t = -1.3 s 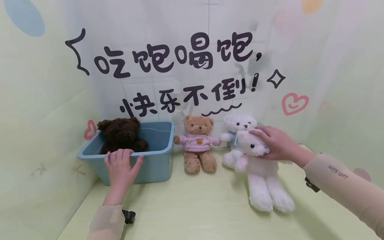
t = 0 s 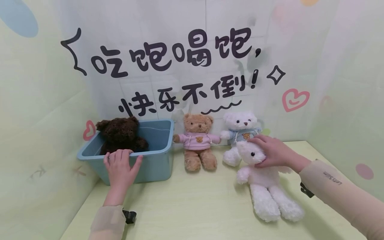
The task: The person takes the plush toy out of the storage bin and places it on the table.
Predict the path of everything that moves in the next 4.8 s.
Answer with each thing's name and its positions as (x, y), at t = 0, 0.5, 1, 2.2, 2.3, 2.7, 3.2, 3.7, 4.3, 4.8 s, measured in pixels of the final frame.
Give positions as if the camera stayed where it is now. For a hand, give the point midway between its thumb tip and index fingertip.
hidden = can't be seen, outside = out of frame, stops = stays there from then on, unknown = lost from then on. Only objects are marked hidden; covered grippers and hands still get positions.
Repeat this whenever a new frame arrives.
pale pinkish-white teddy bear: (264, 179) (268, 178) (269, 178) (270, 178) (271, 179) (274, 179) (275, 181) (266, 167) (258, 180) (273, 185)
right hand: (246, 153) (250, 153) (244, 148) (245, 148) (247, 148) (257, 150) (268, 157) (268, 148) (256, 175) (256, 155)

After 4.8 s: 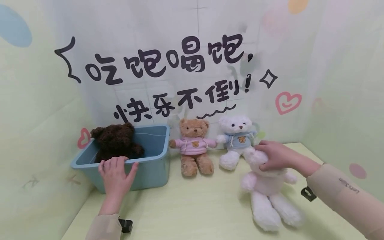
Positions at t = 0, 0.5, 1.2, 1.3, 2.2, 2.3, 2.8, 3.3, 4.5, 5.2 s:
pale pinkish-white teddy bear: (268, 187) (267, 186) (256, 184) stops
dark brown teddy bear: (116, 143) (116, 143) (116, 143) (116, 143) (116, 143) (116, 143) (116, 143) (116, 143) (116, 143) (111, 156)
blue plastic storage bin: (125, 159) (125, 158) (125, 158) (125, 158) (123, 159) (123, 159) (121, 163) (118, 170) (112, 174) (113, 172)
left hand: (127, 162) (127, 161) (127, 161) (128, 161) (127, 163) (126, 164) (122, 169) (118, 179) (114, 180) (114, 180)
right hand: (251, 157) (241, 154) (237, 143) (234, 138) (165, 124) (162, 125) (151, 124) (134, 124) (102, 141) (100, 150)

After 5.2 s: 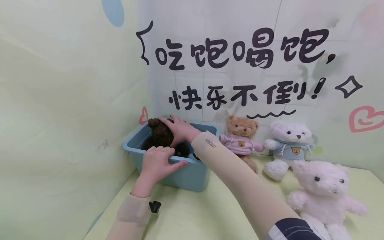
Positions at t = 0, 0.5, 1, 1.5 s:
dark brown teddy bear: (164, 139) (166, 136) (172, 127) (189, 108)
right hand: (157, 132) (158, 126) (164, 108) (186, 79)

